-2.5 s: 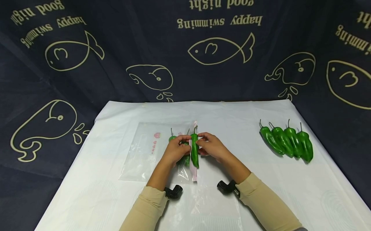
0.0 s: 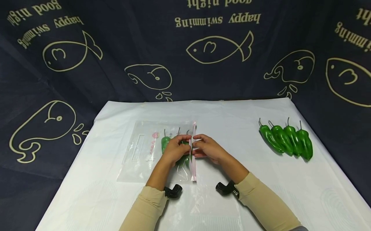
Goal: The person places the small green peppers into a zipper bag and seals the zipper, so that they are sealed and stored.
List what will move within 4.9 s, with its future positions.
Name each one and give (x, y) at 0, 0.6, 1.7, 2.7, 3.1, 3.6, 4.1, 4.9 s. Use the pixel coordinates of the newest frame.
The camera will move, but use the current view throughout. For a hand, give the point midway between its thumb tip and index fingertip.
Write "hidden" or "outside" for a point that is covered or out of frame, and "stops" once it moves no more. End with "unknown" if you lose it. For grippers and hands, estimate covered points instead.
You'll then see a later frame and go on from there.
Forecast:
right hand: (194, 142) (195, 144) (226, 137) (255, 127) (260, 127) (265, 129) stops

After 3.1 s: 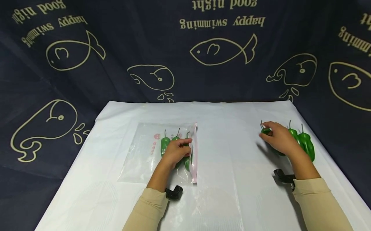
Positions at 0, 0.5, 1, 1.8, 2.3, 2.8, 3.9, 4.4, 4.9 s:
small green pepper: (271, 141) (271, 141) (271, 141) (270, 141) (266, 140) (252, 138) (224, 142) (211, 146) (201, 148)
right hand: (262, 129) (268, 131) (267, 132) (266, 134) (262, 131) (249, 130) (221, 134) (210, 137) (201, 138)

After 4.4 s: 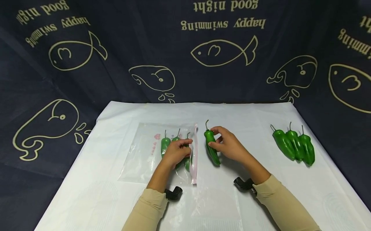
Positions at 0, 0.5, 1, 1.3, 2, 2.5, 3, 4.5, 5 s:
small green pepper: (166, 150) (166, 150) (166, 150) (166, 150) (166, 150) (166, 150) (165, 150) (157, 152) (157, 152)
small green pepper: (176, 151) (176, 151) (176, 151) (176, 151) (176, 151) (176, 151) (175, 151) (167, 151) (167, 151)
small green pepper: (187, 155) (187, 155) (187, 155) (187, 155) (187, 155) (187, 155) (187, 155) (179, 156) (179, 156)
small green pepper: (212, 147) (202, 148) (197, 150) (196, 150) (196, 151) (196, 151) (197, 151) (189, 154) (188, 154)
right hand: (210, 137) (202, 138) (198, 139) (198, 140) (200, 141) (201, 141) (201, 142) (197, 144) (202, 141)

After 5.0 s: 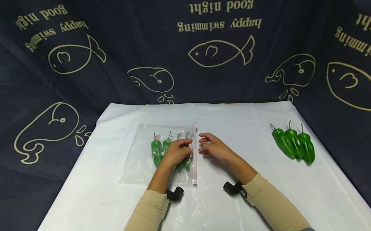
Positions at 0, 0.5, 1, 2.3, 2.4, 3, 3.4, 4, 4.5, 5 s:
small green pepper: (283, 143) (283, 143) (283, 143) (283, 143) (283, 143) (282, 143) (281, 144) (278, 145) (264, 144) (245, 139)
right hand: (201, 141) (217, 137) (231, 132) (277, 130) (277, 132) (280, 135) (278, 136) (276, 135) (264, 132) (246, 129)

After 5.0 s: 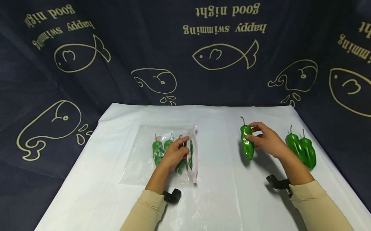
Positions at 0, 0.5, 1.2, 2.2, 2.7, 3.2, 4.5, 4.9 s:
small green pepper: (158, 153) (158, 153) (158, 153) (158, 153) (158, 153) (155, 155) (148, 158) (148, 158)
small green pepper: (168, 153) (168, 153) (168, 153) (168, 153) (168, 153) (166, 153) (159, 154) (159, 154)
small green pepper: (180, 158) (180, 158) (180, 158) (180, 158) (180, 158) (176, 157) (168, 154) (168, 154)
small green pepper: (190, 155) (190, 155) (190, 155) (190, 155) (190, 155) (185, 156) (178, 154) (178, 154)
small green pepper: (248, 142) (229, 146) (212, 150) (197, 155) (196, 155) (195, 155) (186, 156) (186, 156)
right hand: (248, 131) (230, 135) (214, 139) (198, 145) (198, 144) (197, 145) (196, 144) (204, 143)

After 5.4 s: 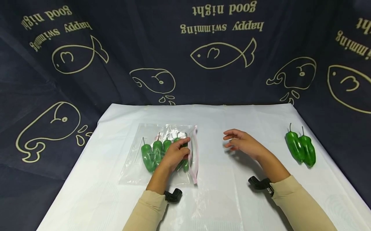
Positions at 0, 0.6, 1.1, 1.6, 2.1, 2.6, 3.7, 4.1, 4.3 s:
small green pepper: (294, 146) (294, 146) (294, 146) (294, 147) (294, 147) (293, 148) (272, 145) (252, 143) (239, 143)
right hand: (228, 138) (259, 137) (281, 135) (296, 137) (294, 137) (292, 139) (269, 135) (249, 134) (238, 134)

